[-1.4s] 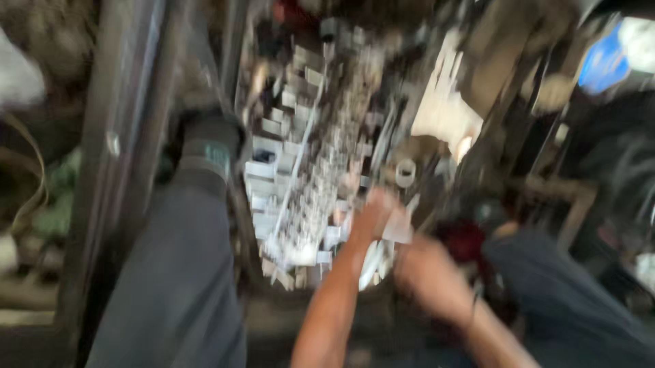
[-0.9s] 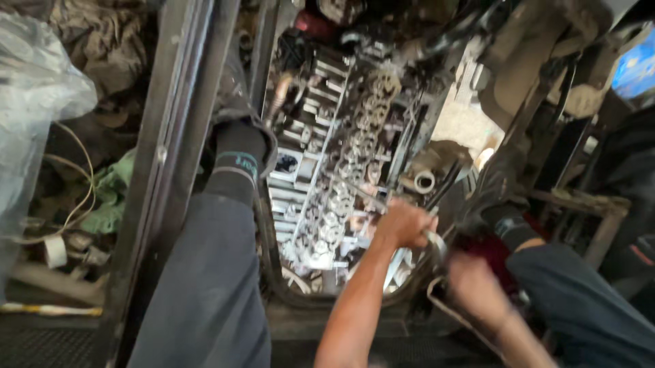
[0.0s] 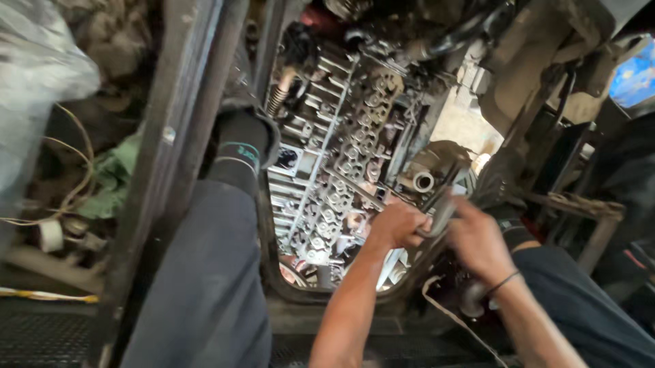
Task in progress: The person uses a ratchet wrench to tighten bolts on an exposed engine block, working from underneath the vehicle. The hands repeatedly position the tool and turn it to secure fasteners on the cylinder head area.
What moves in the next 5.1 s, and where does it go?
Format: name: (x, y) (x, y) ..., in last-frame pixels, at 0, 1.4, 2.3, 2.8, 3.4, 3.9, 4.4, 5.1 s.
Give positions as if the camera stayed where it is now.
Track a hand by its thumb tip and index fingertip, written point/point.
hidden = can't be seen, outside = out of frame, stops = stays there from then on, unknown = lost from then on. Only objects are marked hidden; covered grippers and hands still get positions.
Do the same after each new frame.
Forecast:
L-shaped metal socket wrench: (394, 212) (371, 243) (393, 240) (401, 246) (398, 249) (396, 249) (407, 249) (410, 248)
left hand: (420, 238)/(420, 231) (396, 244)/(386, 247) (419, 251)/(404, 252) (433, 257)/(417, 259) (429, 262)/(413, 265) (433, 271)/(419, 271) (440, 275)/(424, 275) (432, 278)/(426, 274)
right hand: (445, 246)/(443, 236) (388, 290)/(403, 293) (415, 280)/(425, 284) (429, 286)/(440, 289) (429, 289)/(434, 286) (440, 305)/(439, 298) (451, 308)/(447, 287) (452, 294)/(448, 263)

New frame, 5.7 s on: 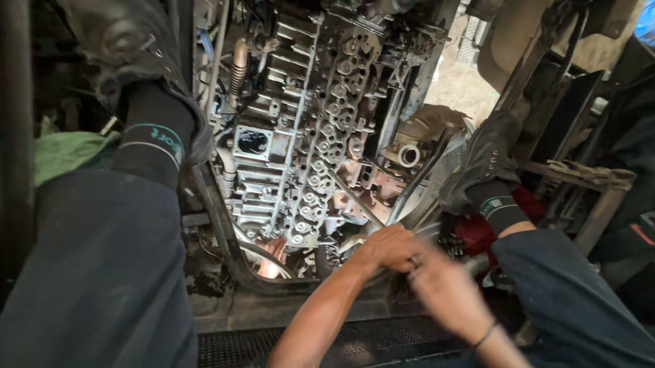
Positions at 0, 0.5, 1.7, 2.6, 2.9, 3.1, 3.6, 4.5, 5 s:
L-shaped metal socket wrench: (387, 231) (391, 230) (388, 229) (381, 230) (381, 232) (386, 226) (385, 227) (386, 225) (389, 217)
left hand: (420, 259)/(418, 255) (418, 254)/(409, 253) (409, 260)/(412, 256) (410, 257)/(409, 253) (408, 259)/(403, 255) (411, 258)/(406, 255) (413, 257)/(412, 253) (412, 258)/(411, 254) (419, 239)/(410, 236)
right hand: (428, 277)/(424, 263) (432, 296)/(429, 280) (461, 268)/(461, 240) (420, 286)/(412, 261) (413, 311)/(398, 293) (442, 279)/(437, 257) (417, 307)/(405, 291) (433, 267)/(428, 244) (412, 279)/(419, 273)

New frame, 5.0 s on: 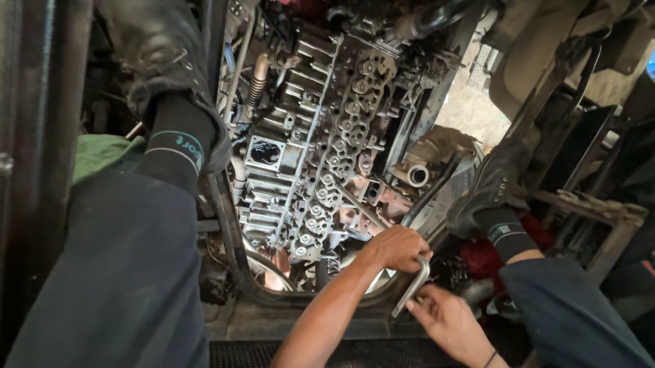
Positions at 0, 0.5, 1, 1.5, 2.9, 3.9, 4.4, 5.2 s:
L-shaped metal socket wrench: (395, 237) (372, 232) (358, 217) (353, 220) (376, 252) (363, 251) (321, 263) (328, 250)
left hand: (424, 261)/(415, 258) (386, 257)/(384, 272) (375, 280)/(366, 266) (352, 257)/(353, 226) (358, 292)/(346, 234) (399, 265)/(379, 225) (382, 267)/(364, 227) (331, 266)/(346, 225)
right hand: (415, 302)/(422, 295) (385, 265)/(388, 265) (376, 279)/(368, 271) (359, 263)/(363, 257) (390, 299)/(395, 293) (362, 284)/(364, 279) (313, 294)/(320, 289) (381, 224)/(381, 222)

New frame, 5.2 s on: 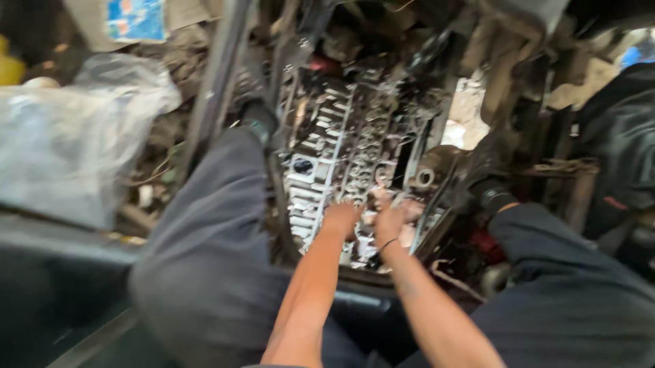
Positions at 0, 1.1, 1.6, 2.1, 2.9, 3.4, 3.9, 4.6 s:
L-shaped metal socket wrench: (354, 231) (367, 229) (355, 228) (355, 235) (347, 231) stops
left hand: (356, 237)/(366, 205) (390, 246)/(386, 239) (348, 160)/(336, 141) (138, 269)/(123, 264) (207, 304)/(170, 298) (243, 296)/(202, 293) (251, 278)/(211, 273) (241, 267)/(189, 265)
right hand: (385, 181)/(389, 191) (385, 258)/(379, 231) (372, 246)/(369, 241) (370, 265)/(361, 237) (495, 141)/(499, 128) (497, 169)/(490, 159) (302, 58)/(288, 53) (220, 65)/(211, 62)

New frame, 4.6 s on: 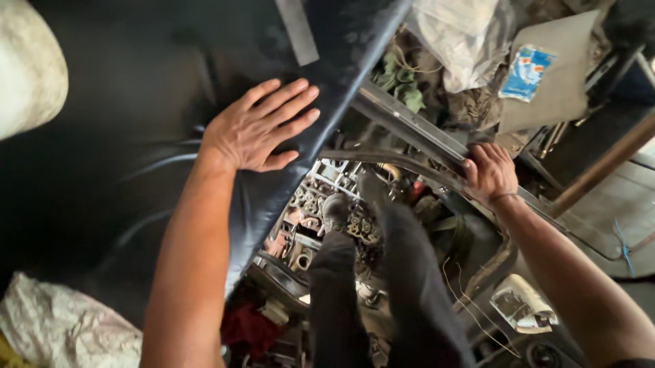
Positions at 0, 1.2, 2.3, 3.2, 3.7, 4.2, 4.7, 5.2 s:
L-shaped metal socket wrench: (284, 214) (284, 214) (284, 214) (284, 214) (284, 214) (301, 174) (308, 171) (307, 185)
left hand: (297, 151)/(316, 107) (196, 223)/(156, 216) (181, 249)/(154, 249) (206, 241)/(176, 233) (281, 236)/(248, 235) (303, 197)/(309, 195) (318, 196)/(317, 184) (307, 186)/(313, 188)
right hand: (467, 160)/(471, 150) (475, 155)/(483, 151) (464, 168)/(472, 161) (517, 128)/(529, 114) unknown

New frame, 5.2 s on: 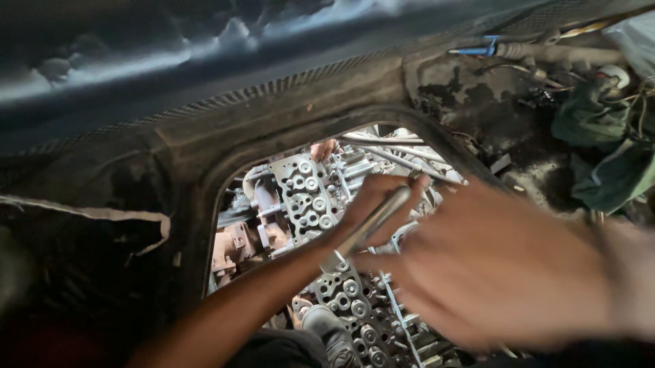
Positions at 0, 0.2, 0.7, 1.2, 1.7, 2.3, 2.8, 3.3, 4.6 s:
L-shaped metal socket wrench: (377, 218) (362, 227) (395, 190) (402, 196) (386, 205) (387, 196) (397, 211) (391, 210) (379, 202)
left hand: (416, 182)/(415, 200) (424, 192)/(417, 203) (420, 201)/(400, 217) (425, 197)/(420, 211) (390, 191)/(387, 211) (384, 195)/(381, 205) (429, 222)/(416, 223) (413, 189)/(412, 190) (395, 182)/(385, 203)
right hand: (443, 271)/(462, 277) (412, 190)/(386, 167) (347, 133)/(338, 136) (367, 253)/(351, 242) (445, 216)/(426, 205) (420, 183)/(392, 165) (313, 169)/(337, 184) (405, 292)/(380, 263) (423, 237)/(396, 216)

